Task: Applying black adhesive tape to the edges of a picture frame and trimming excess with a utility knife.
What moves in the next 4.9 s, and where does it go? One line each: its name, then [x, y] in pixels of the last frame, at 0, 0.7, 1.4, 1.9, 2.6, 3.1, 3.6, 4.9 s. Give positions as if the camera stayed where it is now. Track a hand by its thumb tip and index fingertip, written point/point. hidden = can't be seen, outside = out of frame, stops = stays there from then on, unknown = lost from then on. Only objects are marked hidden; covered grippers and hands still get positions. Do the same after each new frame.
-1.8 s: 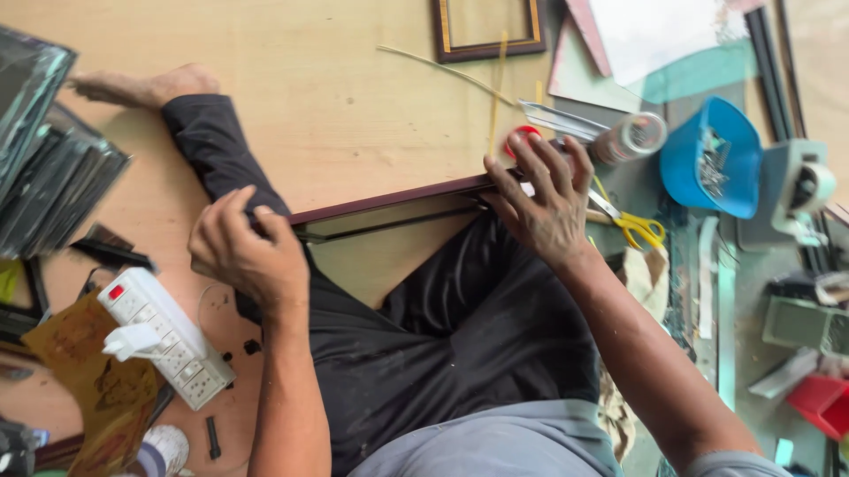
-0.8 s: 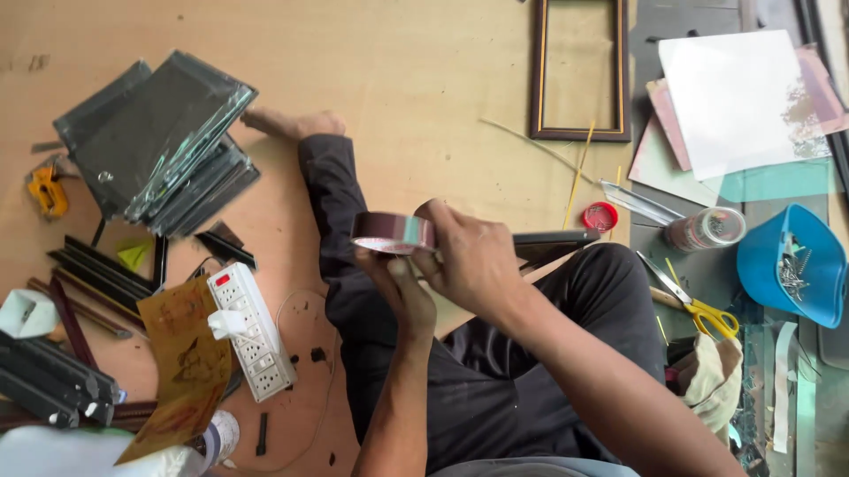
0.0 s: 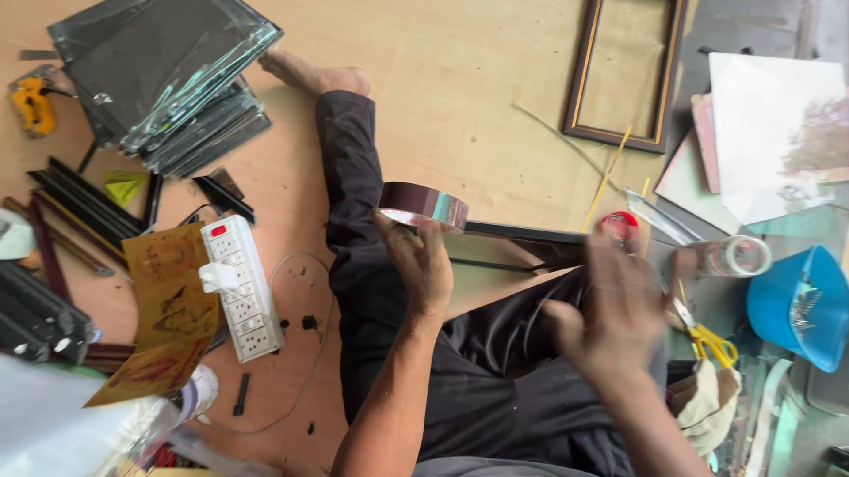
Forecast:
maroon picture frame with glass and backing: [494, 261] [487, 266] [474, 259] [478, 263] [485, 259] [530, 250] [544, 249] [532, 257]
maroon tape roll: [422, 207] [420, 216] [603, 243] hidden hidden [724, 234] [736, 272] [734, 264]
left hand: [427, 220]/[413, 210] [429, 224]/[409, 207] [378, 262]/[410, 226] [437, 243]/[410, 226] [414, 229]/[401, 198] [491, 235]/[498, 216] [488, 242]/[503, 228] [629, 279]/[641, 236]
right hand: [541, 295]/[598, 237] [493, 279]/[499, 247] [578, 268]/[571, 239] [579, 277]/[513, 248] [580, 269]/[514, 235] [668, 266]/[656, 250] [668, 276]/[686, 262] [657, 269]/[677, 249]

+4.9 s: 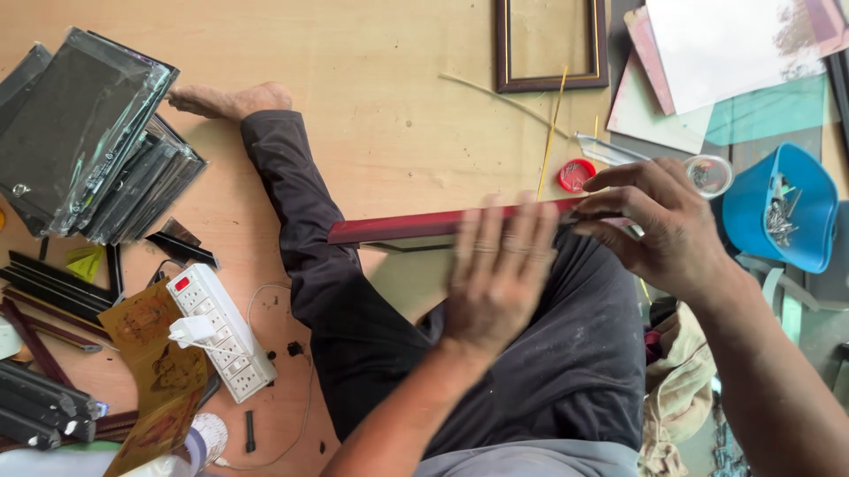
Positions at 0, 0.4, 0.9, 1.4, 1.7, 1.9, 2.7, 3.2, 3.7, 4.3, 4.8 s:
maroon picture frame with glass and backing: [444, 249] [457, 245] [461, 219] [429, 247] [421, 250] [416, 252] [411, 256] [416, 259] [409, 261] [398, 264] [390, 267]
maroon tape roll: [630, 219] [619, 205] [619, 207] [603, 207] [588, 203] [582, 200] [604, 207] stops
left hand: [548, 248]/[544, 203] [564, 250]/[578, 202] [490, 241]/[458, 195] [318, 236]/[312, 210] [335, 222]/[342, 234] [330, 221]/[338, 238] [320, 220]/[339, 240] [320, 223]/[341, 241] [320, 221]/[342, 237] [305, 229]/[329, 200] [296, 240]/[309, 188]
right hand: [574, 230]/[585, 207] [578, 214]/[603, 172] [571, 207]/[574, 214] [555, 212]/[554, 209] [509, 228]/[502, 212] [508, 230]/[501, 208] [454, 237]/[447, 220] [421, 246]/[415, 230] [394, 245]/[387, 228] [367, 251]/[353, 233] [346, 256]/[330, 236]

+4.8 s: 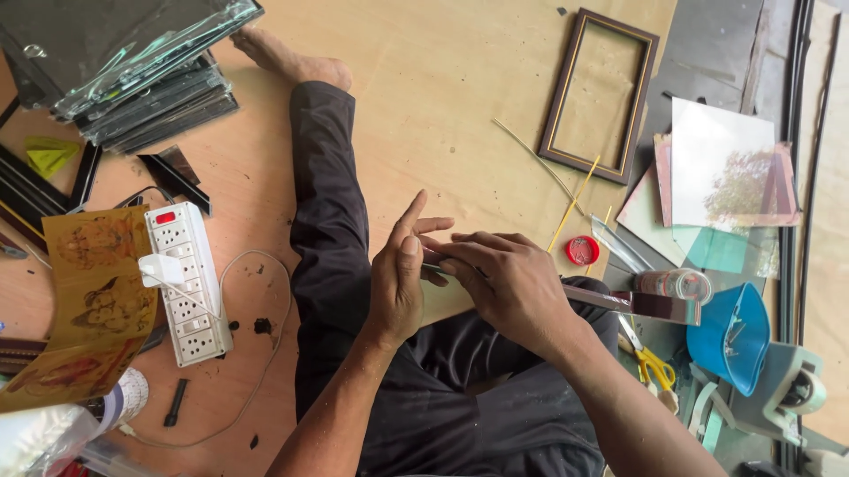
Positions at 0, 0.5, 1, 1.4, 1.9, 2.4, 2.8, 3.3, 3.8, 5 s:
maroon picture frame with glass and backing: [471, 294] [465, 295] [466, 295] [480, 290] [494, 287] [511, 287] [495, 272] [499, 268] [547, 291] [571, 315]
maroon tape roll: [666, 309] [666, 309] [666, 309] [666, 309] [676, 300] [707, 311] stops
left hand: [407, 236]/[421, 193] [404, 241]/[417, 192] [401, 246]/[402, 190] [398, 243]/[426, 245] [401, 230]/[426, 237] [422, 227]/[430, 233] [410, 217]/[415, 223] [423, 214]/[420, 224] [518, 249]/[527, 249] [623, 323]/[630, 285]
right hand: [446, 269]/[434, 245] [426, 269]/[425, 248] [429, 268]/[414, 236] [419, 265]/[432, 225] [575, 284]/[584, 264] [669, 365]/[723, 355] [648, 465]/[672, 434] outside outside outside/[696, 471]

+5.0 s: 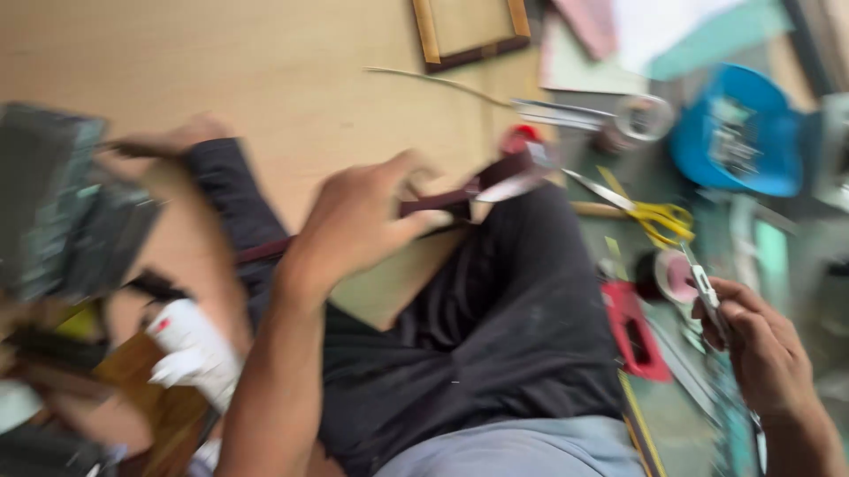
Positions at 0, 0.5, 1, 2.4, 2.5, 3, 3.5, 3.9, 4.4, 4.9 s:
maroon picture frame with glass and backing: [378, 245] [389, 206] [389, 206] [389, 206] [389, 206] [389, 206] [389, 206] [360, 230] [368, 259] [371, 272]
maroon tape roll: [512, 174] [513, 147] [545, 123] [535, 126] [534, 126] [530, 112] [557, 140] [750, 248] [727, 299] [731, 301]
pale utility knife: [704, 291] [523, 205] [501, 173] [500, 181] [500, 183] [516, 192] [590, 109] [781, 263] [736, 302] [750, 353]
left hand: [440, 219]/[429, 175] [495, 158]/[510, 156] [524, 154]/[527, 152] [525, 155]/[519, 156] [524, 156]/[520, 154] [526, 138]/[523, 135] [525, 167]/[540, 148] [460, 218]/[428, 181] [464, 231]/[466, 204] [462, 236]/[463, 209]
right hand: [724, 304]/[696, 282] [536, 233]/[522, 236] [496, 198]/[507, 190] [498, 195]/[508, 184] [498, 194]/[506, 185] [510, 203]/[518, 198] [556, 142]/[570, 126] [758, 259]/[753, 265] [740, 305]/[755, 320] [652, 309]/[672, 294]

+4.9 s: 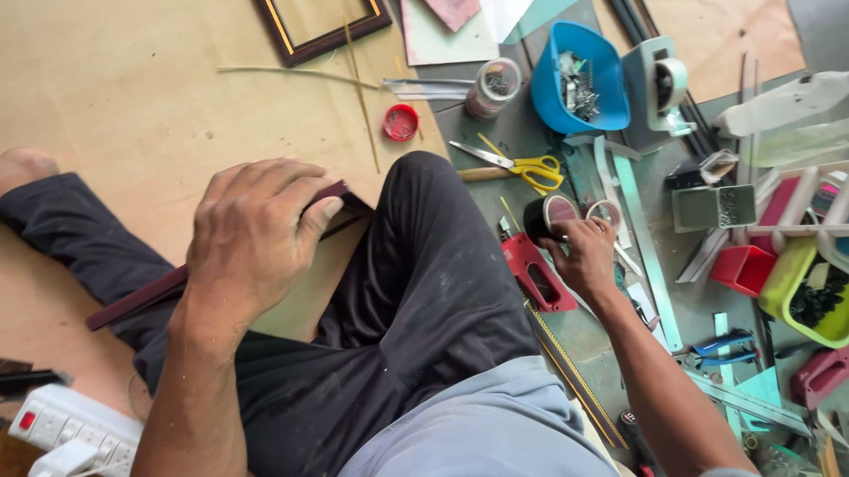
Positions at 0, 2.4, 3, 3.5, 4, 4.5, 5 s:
maroon picture frame with glass and backing: [245, 265] [216, 329] [211, 303] [368, 422] [439, 442] [438, 309] [451, 340]
beige rag with pink trim: hidden hidden [469, 184] outside [573, 220] [573, 94] [348, 322]
left hand: [338, 207]/[332, 179] [233, 264]/[190, 256] [113, 310]/[122, 308] outside outside/[321, 465] [278, 431]/[278, 407] [321, 379]/[304, 334]

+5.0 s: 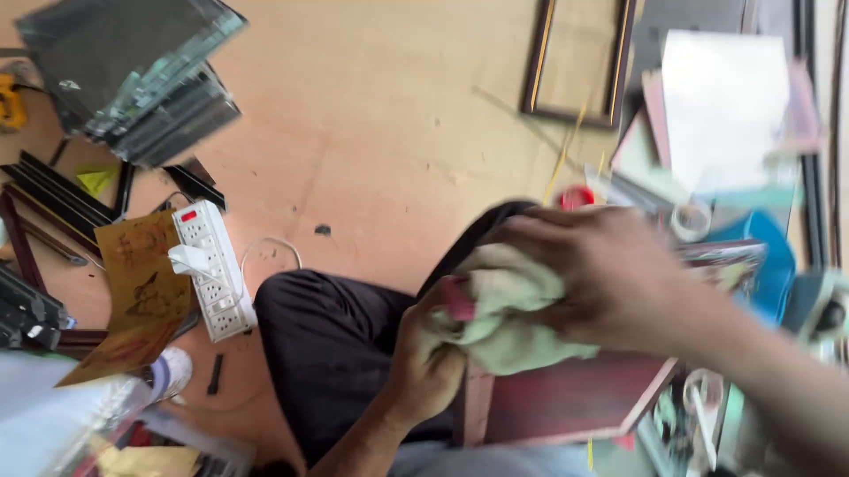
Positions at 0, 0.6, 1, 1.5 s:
maroon picture frame with glass and backing: [584, 364] [554, 349] [508, 317] [527, 298]
beige rag with pink trim: [511, 311] [717, 279] [618, 422] [583, 335]
left hand: [468, 334]/[484, 299] [455, 329]/[463, 319] [412, 272]/[420, 260] [420, 362]/[417, 343]
right hand: [535, 311]/[500, 257] [703, 258]/[716, 240] [616, 415]/[614, 389] [586, 372]/[596, 328]

